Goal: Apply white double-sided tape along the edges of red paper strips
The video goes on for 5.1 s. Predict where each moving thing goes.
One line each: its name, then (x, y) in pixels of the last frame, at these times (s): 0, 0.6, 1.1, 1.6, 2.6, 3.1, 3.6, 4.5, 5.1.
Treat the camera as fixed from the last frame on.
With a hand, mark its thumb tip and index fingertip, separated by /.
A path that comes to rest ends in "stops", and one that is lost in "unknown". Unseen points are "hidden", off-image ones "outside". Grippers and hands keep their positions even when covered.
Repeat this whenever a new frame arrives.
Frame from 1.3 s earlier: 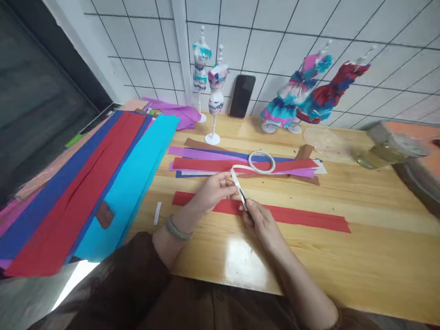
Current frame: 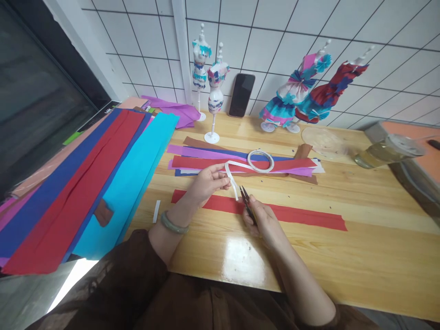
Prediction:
black and yellow thread snips: (247, 204) (267, 194) (276, 191) (279, 168) (312, 137) (283, 131) (279, 151) (268, 198) (269, 200)
white double-sided tape roll: (260, 160) (260, 160) (260, 160) (262, 163) (284, 148) (268, 149) (261, 152) stops
white tape strip: (231, 180) (238, 186) (253, 211) (255, 213) (267, 215) (265, 213) (254, 199) (238, 183) (233, 178)
left hand: (232, 179)/(230, 166) (240, 191)/(243, 180) (252, 228)/(263, 209) (253, 233)/(261, 209) (252, 256)/(271, 240) (253, 258)/(275, 238) (255, 218)/(257, 180) (244, 191)/(239, 169) (241, 188)/(234, 167)
right hand: (251, 195)/(240, 206) (255, 196)/(255, 192) (266, 190)/(264, 192) (264, 173)/(268, 173) (293, 133)/(299, 137) (264, 140)/(275, 134) unknown

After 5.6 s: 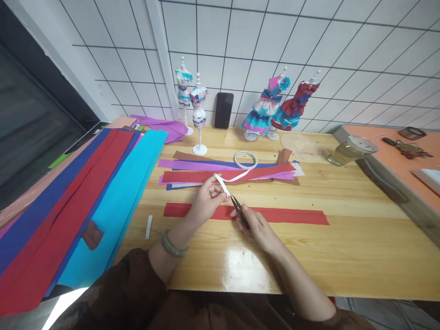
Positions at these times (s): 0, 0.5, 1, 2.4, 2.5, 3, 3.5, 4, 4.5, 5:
left hand: (230, 193)/(223, 176) (231, 194)/(224, 176) (235, 198)/(229, 181) (236, 202)/(235, 187) (237, 203)/(236, 188) (236, 203)/(235, 187) (236, 204)/(234, 187) stops

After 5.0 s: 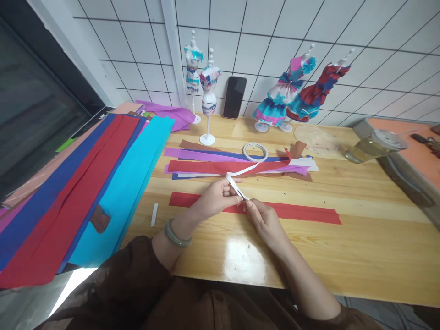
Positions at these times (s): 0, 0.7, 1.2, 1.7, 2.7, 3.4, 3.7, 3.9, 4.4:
black and yellow thread snips: (243, 198) (251, 194) (251, 193) (255, 193) (260, 201) (251, 204) stops
white tape strip: (232, 182) (242, 178) (240, 180) (246, 178) (247, 178) (236, 182) stops
left hand: (244, 200)/(243, 182) (244, 197)/(244, 183) (237, 193)/(241, 188) (236, 191)/(238, 182) (240, 190)/(243, 183) (239, 187)/(241, 190) (240, 185)/(242, 190) (239, 184)/(239, 189) (235, 181)/(234, 184)
right hand: (248, 203)/(247, 215) (255, 199)/(252, 211) (255, 199)/(250, 212) (258, 198)/(251, 208) (250, 202)/(248, 207) (247, 206)/(243, 206) (244, 205)/(240, 203) (245, 204)/(241, 198) (245, 204)/(239, 196)

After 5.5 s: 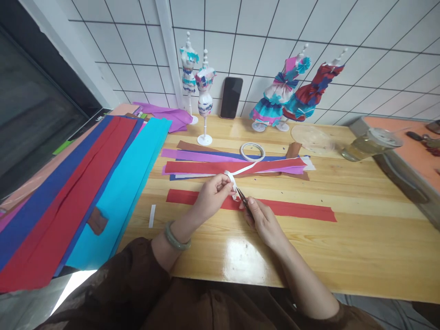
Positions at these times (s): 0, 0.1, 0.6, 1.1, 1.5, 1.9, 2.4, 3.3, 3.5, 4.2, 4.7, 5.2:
black and yellow thread snips: (245, 204) (245, 203) (244, 203) (245, 203) (245, 203) (244, 200) (244, 198) (242, 198) (242, 198) (242, 197) (250, 192) (241, 196)
white tape strip: (232, 180) (232, 180) (233, 180) (234, 180) (236, 183) (235, 183) (235, 183) (234, 183) (234, 183) (235, 183) (243, 182) (233, 183)
left hand: (235, 185)/(234, 186) (235, 184)/(234, 186) (236, 186)/(235, 187) (239, 188)/(236, 189) (242, 191)/(238, 194) (243, 192)/(238, 194) (242, 192)/(238, 194) (242, 192)/(239, 194) (242, 192)/(239, 195) (243, 193)/(241, 195) (242, 194)/(242, 188) (238, 190)/(237, 182)
right hand: (250, 200)/(242, 211) (249, 200)/(241, 212) (249, 200)/(242, 211) (249, 200)/(243, 212) (250, 198)/(243, 212) (249, 198)/(244, 213) (250, 198)/(244, 213) (247, 198)/(246, 213) (247, 198)/(246, 213) (248, 199)/(247, 213) (255, 196)/(252, 211) (246, 200)/(247, 214)

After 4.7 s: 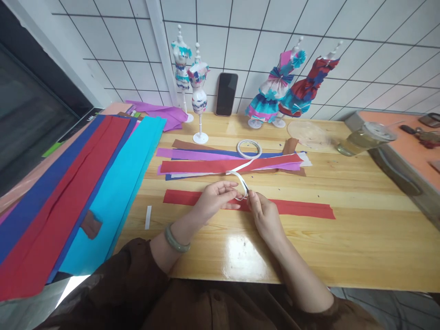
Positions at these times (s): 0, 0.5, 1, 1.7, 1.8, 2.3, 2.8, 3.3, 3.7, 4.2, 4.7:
black and yellow thread snips: (247, 190) (238, 194) (238, 195) (238, 194) (238, 194) (241, 201) (241, 196) (240, 198) (264, 191) (250, 199) (272, 209)
white tape strip: (240, 180) (229, 181) (229, 180) (229, 180) (229, 180) (228, 181) (225, 182) (223, 181) (222, 182) (216, 178) (216, 174)
red paper strip: (244, 205) (244, 205) (244, 205) (244, 205) (244, 205) (244, 205) (244, 205) (244, 205) (244, 205) (240, 210) (260, 220)
left hand: (239, 192)/(239, 186) (234, 188)/(234, 180) (235, 187)/(233, 178) (234, 187)/(231, 175) (234, 187)/(231, 175) (233, 187)/(231, 176) (231, 188)/(235, 180) (227, 179)/(227, 182) (220, 174)/(220, 176) (210, 167)/(213, 167) (207, 166)/(208, 167)
right hand: (251, 194)/(250, 209) (243, 198)/(244, 212) (244, 198)/(242, 211) (243, 198)/(240, 208) (243, 197)/(239, 207) (244, 197)/(243, 214) (244, 198)/(241, 209) (244, 198)/(245, 216) (252, 195)/(253, 202) (236, 209)/(244, 206) (265, 219)/(268, 217)

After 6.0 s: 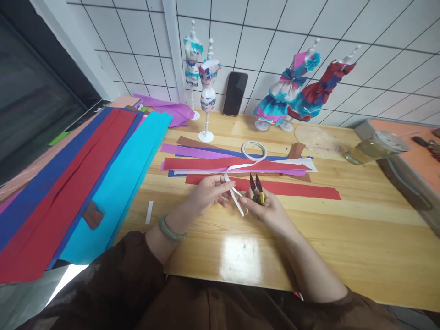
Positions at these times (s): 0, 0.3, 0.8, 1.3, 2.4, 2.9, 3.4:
black and yellow thread snips: (257, 190) (262, 188) (259, 188) (255, 190) (261, 193) (256, 192) (268, 185)
left hand: (236, 184)/(234, 189) (232, 180)/(230, 184) (224, 174)/(224, 175) (241, 190)/(237, 196) (236, 190)/(237, 194) (231, 183)/(230, 183) (233, 185)/(231, 186)
right hand: (241, 199)/(252, 201) (256, 186)/(253, 202) (248, 196)/(255, 207) (238, 203)/(250, 200) (246, 211)/(254, 204) (243, 204)/(251, 202) (252, 193)/(259, 194)

